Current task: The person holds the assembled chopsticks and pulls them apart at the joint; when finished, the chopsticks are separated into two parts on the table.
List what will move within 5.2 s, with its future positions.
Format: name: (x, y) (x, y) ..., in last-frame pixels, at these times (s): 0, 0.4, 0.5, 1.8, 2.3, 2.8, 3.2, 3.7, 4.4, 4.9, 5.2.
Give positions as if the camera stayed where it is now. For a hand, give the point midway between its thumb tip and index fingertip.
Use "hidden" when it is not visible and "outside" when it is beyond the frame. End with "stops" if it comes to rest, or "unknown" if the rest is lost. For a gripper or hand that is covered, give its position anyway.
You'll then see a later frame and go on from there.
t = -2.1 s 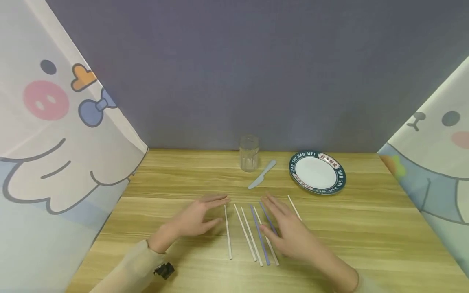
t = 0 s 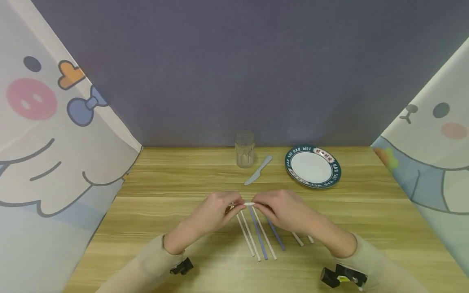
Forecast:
white chopstick half: (236, 205) (237, 204) (237, 204) (247, 199) (250, 202) (237, 196) (210, 191) (208, 193) (209, 197) (208, 200) (208, 202)
white chopstick half: (259, 204) (260, 203) (260, 203) (268, 200) (270, 203) (278, 192) (309, 180) (323, 187) (324, 198) stops
left hand: (243, 212) (243, 212) (244, 212) (254, 208) (256, 211) (242, 204) (213, 197) (211, 197) (211, 202) (210, 206) (210, 209)
right hand: (253, 212) (253, 211) (253, 211) (264, 209) (266, 213) (276, 201) (308, 187) (323, 192) (323, 202) (321, 203) (320, 204)

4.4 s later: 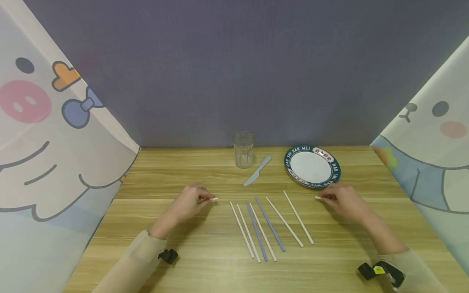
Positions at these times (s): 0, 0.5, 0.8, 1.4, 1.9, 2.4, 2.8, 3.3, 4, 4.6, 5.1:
white chopstick half: (207, 200) (207, 203) (206, 205) (197, 207) stops
white chopstick half: (236, 215) (236, 215) (236, 215) (236, 215) (236, 215) (236, 215) (235, 221) (233, 222) (234, 206) (233, 201) (238, 204)
white chopstick half: (248, 243) (248, 243) (248, 243) (248, 243) (248, 243) (248, 243) (248, 244) (243, 240) (259, 205) (262, 202) (263, 204)
left hand: (210, 204) (209, 208) (209, 210) (213, 210) (227, 211) (237, 221) (238, 225) (236, 226) (243, 209) (247, 208) (248, 210)
right hand: (323, 202) (321, 204) (320, 204) (315, 202) (289, 204) (265, 217) (243, 234) (239, 243) (253, 210) (255, 208) (260, 212)

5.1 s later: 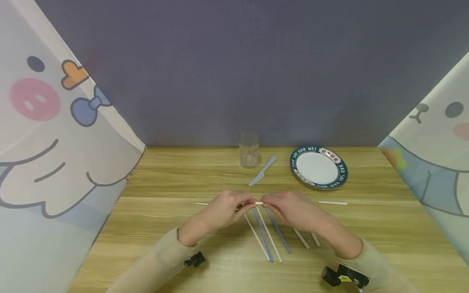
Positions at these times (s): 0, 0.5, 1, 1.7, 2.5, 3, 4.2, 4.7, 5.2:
white chopstick half: (247, 203) (249, 204) (232, 202) (211, 199) (211, 211) (210, 214) hidden (202, 224) (202, 224)
white chopstick half: (269, 204) (271, 204) (294, 199) (325, 192) (332, 205) (333, 209) hidden (342, 220) (342, 220)

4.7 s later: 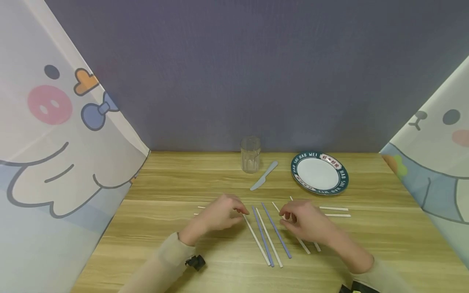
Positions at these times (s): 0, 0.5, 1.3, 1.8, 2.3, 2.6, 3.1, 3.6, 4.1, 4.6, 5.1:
white chopstick half: (248, 222) (249, 225) (245, 228) (253, 203) (249, 202) (241, 193) (217, 197) (210, 214) (211, 224) (212, 224) (208, 223)
white chopstick half: (262, 250) (263, 251) (261, 240) (274, 204) (276, 199) (307, 185) (331, 190) (333, 208) (331, 218) (331, 221) (336, 221)
left hand: (244, 221) (250, 229) (245, 234) (259, 209) (252, 208) (245, 201) (220, 202) (211, 219) (210, 230) (210, 229) (221, 228)
right hand: (283, 224) (258, 240) (257, 244) (268, 212) (279, 207) (309, 194) (330, 194) (334, 214) (335, 224) (334, 226) (325, 226)

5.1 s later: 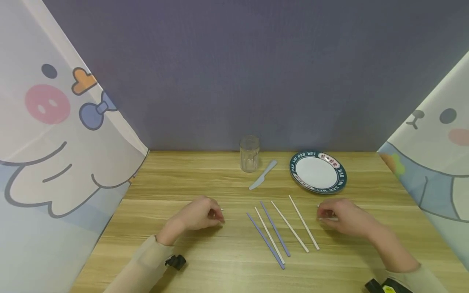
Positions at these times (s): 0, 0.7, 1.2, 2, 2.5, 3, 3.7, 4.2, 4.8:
purple chopstick half: (256, 226) (256, 226) (258, 230) (255, 233) (255, 216) (253, 216) (247, 216) (219, 215) (206, 218)
purple chopstick half: (275, 255) (275, 255) (275, 255) (269, 245) (274, 222) (276, 219) (279, 219) (304, 218) (325, 219)
left hand: (220, 227) (255, 233) (258, 237) (256, 237) (258, 222) (258, 220) (250, 222) (221, 220) (208, 223)
right hand: (323, 225) (285, 239) (268, 248) (267, 249) (270, 226) (270, 224) (276, 224) (300, 222) (321, 224)

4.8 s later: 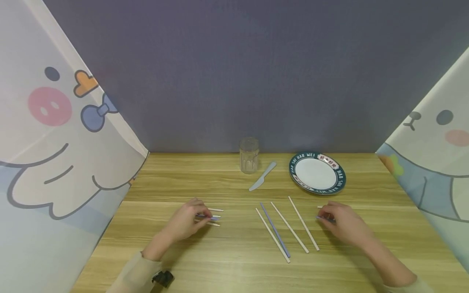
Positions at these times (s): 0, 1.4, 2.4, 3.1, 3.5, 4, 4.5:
purple chopstick half: (207, 218) (209, 222) (196, 218) stops
purple chopstick half: (325, 219) (327, 222) (335, 223) stops
purple chopstick half: (267, 216) (267, 216) (268, 217) (268, 220) (264, 210) (256, 202) (254, 206)
purple chopstick half: (282, 243) (282, 243) (282, 243) (281, 232) (282, 215) (278, 203) (276, 208)
left hand: (208, 224) (211, 227) (266, 217) (268, 221) (266, 214) (258, 206) (257, 211)
right hand: (321, 224) (319, 228) (280, 233) (278, 236) (280, 218) (273, 206) (271, 212)

